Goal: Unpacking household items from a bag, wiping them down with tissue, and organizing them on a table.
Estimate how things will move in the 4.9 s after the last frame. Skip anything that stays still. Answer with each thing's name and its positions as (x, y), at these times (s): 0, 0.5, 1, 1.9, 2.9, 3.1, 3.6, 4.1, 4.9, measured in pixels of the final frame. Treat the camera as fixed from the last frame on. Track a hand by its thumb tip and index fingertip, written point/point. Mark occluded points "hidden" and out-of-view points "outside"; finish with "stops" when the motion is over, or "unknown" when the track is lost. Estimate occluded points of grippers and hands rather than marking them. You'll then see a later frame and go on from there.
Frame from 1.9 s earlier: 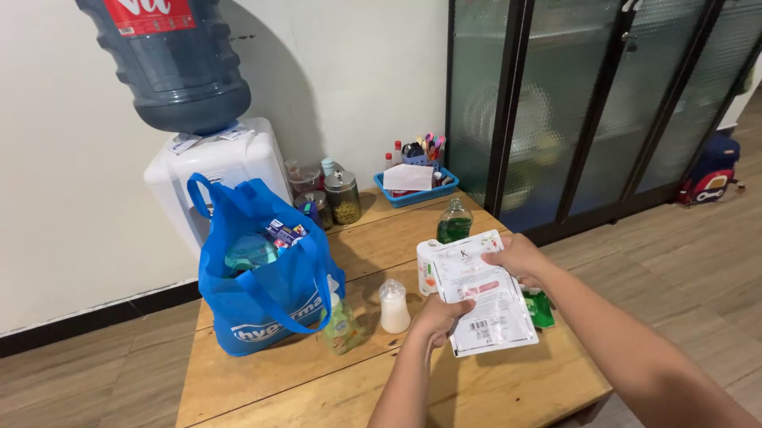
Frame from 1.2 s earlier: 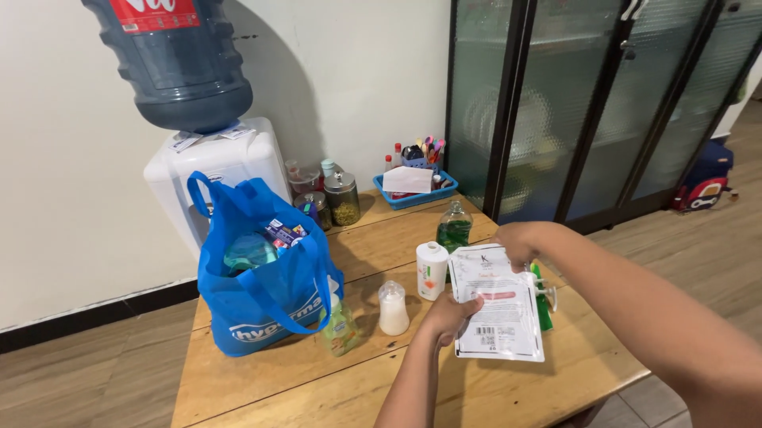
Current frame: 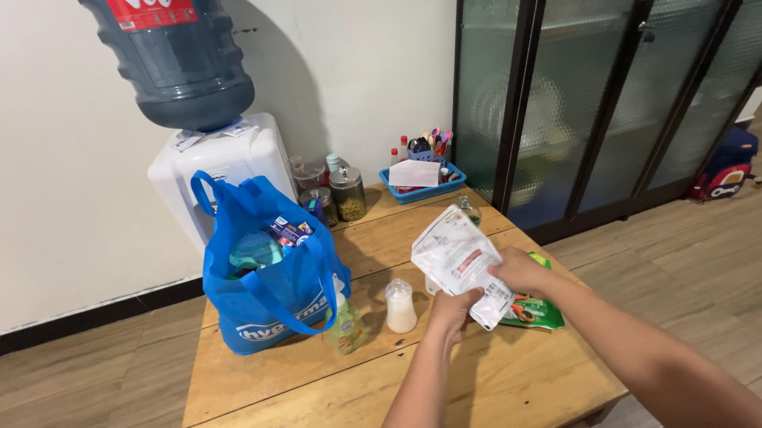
white refill pouch: (463, 264) (465, 265) (476, 278) (480, 259) (484, 261) (482, 258) (500, 262) (514, 266) (510, 281)
left hand: (482, 289)/(477, 273) (460, 270)/(471, 270) (466, 272)/(474, 266) (473, 258)/(489, 255) (485, 255)/(480, 244) (470, 250)/(477, 250) (476, 252)/(481, 251) (488, 254)/(496, 256) (493, 258)/(498, 258)
right hand: (488, 270)/(487, 271) (487, 267)/(490, 272) (500, 281)/(503, 283) (507, 254)/(512, 257) (498, 239)/(505, 238) (487, 236)/(497, 243) (494, 221)/(501, 225) (503, 220)/(508, 211) (516, 237)/(508, 237)

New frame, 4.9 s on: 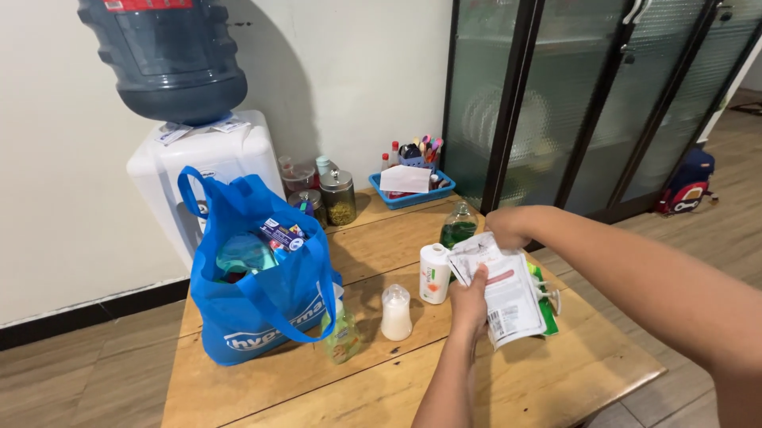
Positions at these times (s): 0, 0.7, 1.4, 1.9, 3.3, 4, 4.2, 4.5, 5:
white refill pouch: (499, 289) (515, 304) (509, 306) (502, 306) (470, 301) stops
left hand: (483, 266)/(487, 266) (496, 284)/(493, 277) (480, 283)/(488, 283) (467, 288)/(475, 288) (437, 285)/(439, 273) (433, 277)/(440, 275) (432, 277)/(441, 277) (428, 278)/(440, 278) (428, 286)/(441, 278)
right hand: (505, 245)/(496, 246) (502, 267)/(499, 260) (477, 262)/(466, 262) (475, 266)/(466, 268) (423, 275)/(426, 275) (422, 281)/(422, 278) stops

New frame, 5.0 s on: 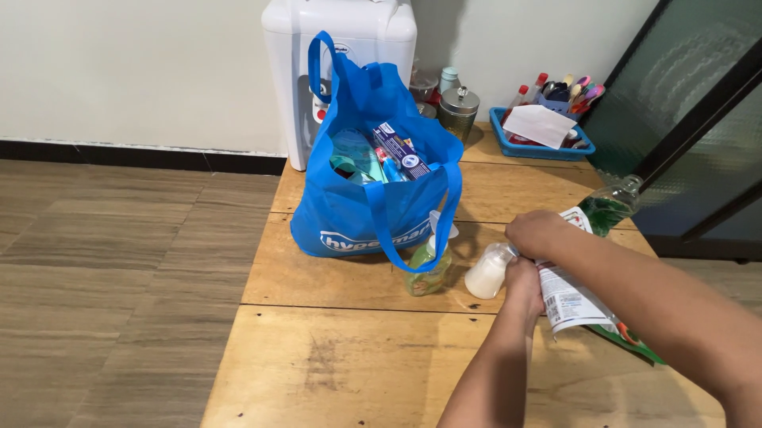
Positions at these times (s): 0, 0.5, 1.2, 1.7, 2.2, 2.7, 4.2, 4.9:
white refill pouch: (568, 282) (571, 285) (571, 284) (569, 279) (566, 278) (567, 274) (575, 285) (557, 255)
left hand: (522, 251)/(540, 248) (527, 244)/(543, 248) (520, 247)/(537, 248) (517, 241)/(535, 239) (515, 249)/(534, 245) (527, 244)/(541, 239) (538, 245)/(548, 238) (527, 246)/(528, 232)
right hand: (522, 244)/(523, 244) (524, 244)/(526, 242) (521, 248)/(523, 244) (519, 246)/(521, 240) (520, 243)/(509, 237) (521, 237)/(516, 235) (537, 242)/(528, 238) (641, 260)/(643, 237)

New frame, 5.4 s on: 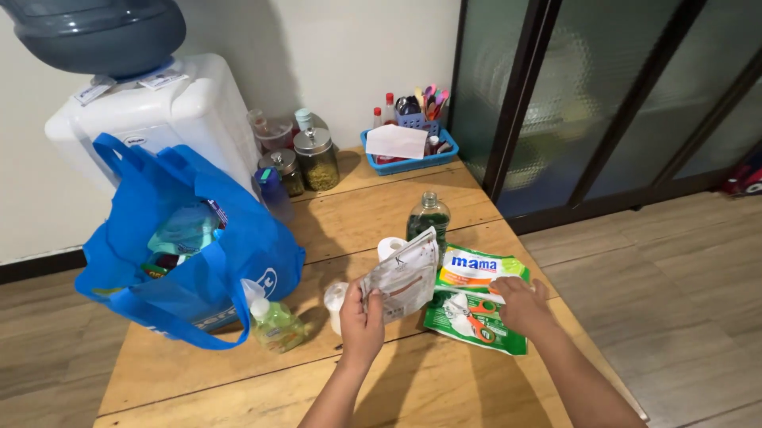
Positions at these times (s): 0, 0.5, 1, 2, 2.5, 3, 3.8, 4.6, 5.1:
white refill pouch: (401, 278) (398, 266) (401, 266) (414, 315) (378, 300) (378, 306) (393, 301) (387, 296) (386, 304)
orange-handled scissors: (475, 319) (475, 319) (475, 319) (475, 319) (488, 326) (514, 334) hidden (507, 320) (507, 320)
left hand: (376, 290)/(378, 277) (373, 289)/(372, 271) (374, 295)/(372, 279) (377, 303)/(382, 286) (339, 295)/(344, 280) (339, 295)/(344, 279) (362, 299)/(367, 284) (357, 299)/(362, 286) (354, 300)/(358, 284)
right hand: (507, 309)/(492, 284) (512, 282)/(514, 268) (525, 304)/(518, 292) (513, 307)/(507, 295) (471, 318)/(467, 293) (500, 323)/(492, 310) (465, 319)/(474, 298) (481, 279)/(487, 263) (506, 288)/(507, 264)

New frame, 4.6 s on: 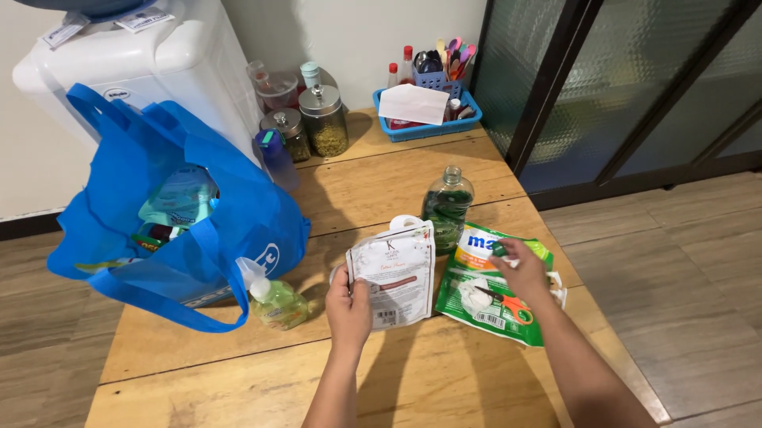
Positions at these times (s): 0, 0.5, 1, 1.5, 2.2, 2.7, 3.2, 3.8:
white refill pouch: (392, 277) (389, 285) (387, 286) (395, 290) (420, 292) (478, 335) (500, 322) (510, 321)
orange-handled scissors: (508, 303) (508, 303) (508, 303) (508, 303) (504, 299) (523, 285) (532, 280) (506, 299)
green bottle cap: (499, 250) (508, 260) stops
crumpled white tissue: (475, 296) (475, 296) (475, 296) (452, 286) stops
left hand: (361, 279)/(366, 266) (358, 279)/(361, 264) (355, 279)/(359, 263) (362, 280)/(366, 264) (389, 289)/(391, 272) (447, 329)/(447, 318) (472, 315)/(473, 308) (441, 281)/(398, 262)
right hand: (488, 261)/(495, 245) (512, 271)/(515, 247) (473, 297)/(475, 291) (467, 296)/(455, 284) (506, 311)/(498, 292) (526, 297)/(526, 287) (534, 290)/(537, 281) (501, 302)/(501, 288)

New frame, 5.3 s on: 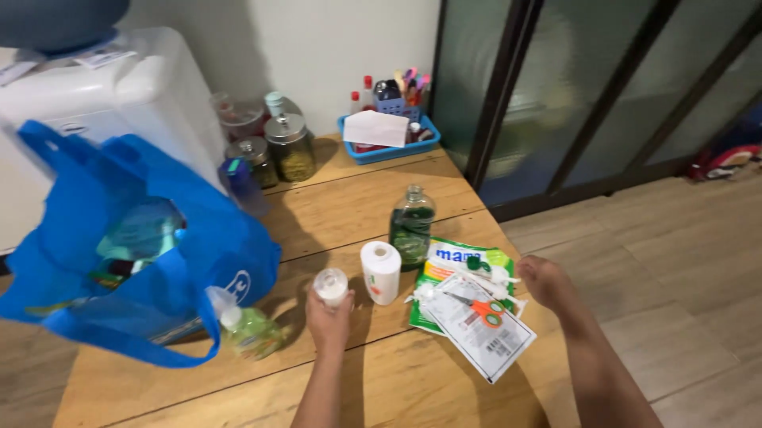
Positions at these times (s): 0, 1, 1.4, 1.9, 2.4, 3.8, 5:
small clear bottle of white soap: (331, 291) (339, 278) (342, 278) (344, 277) (345, 277) (328, 277) (341, 276)
white pump with tube: (499, 277) (504, 263) (520, 213) (356, 208) (327, 244) (327, 254) (325, 255)
left hand: (351, 292)/(325, 278) (360, 283)/(333, 269) (364, 285)/(338, 271) (367, 288)/(339, 267) (369, 289)/(339, 264) (355, 284)/(316, 257) (315, 263)/(322, 257)
right hand: (522, 266)/(520, 263) (520, 267)/(520, 262) (557, 203)/(553, 195) (384, 187)/(378, 177) (342, 232)/(339, 224) (338, 265)/(341, 251) (329, 269)/(337, 256)

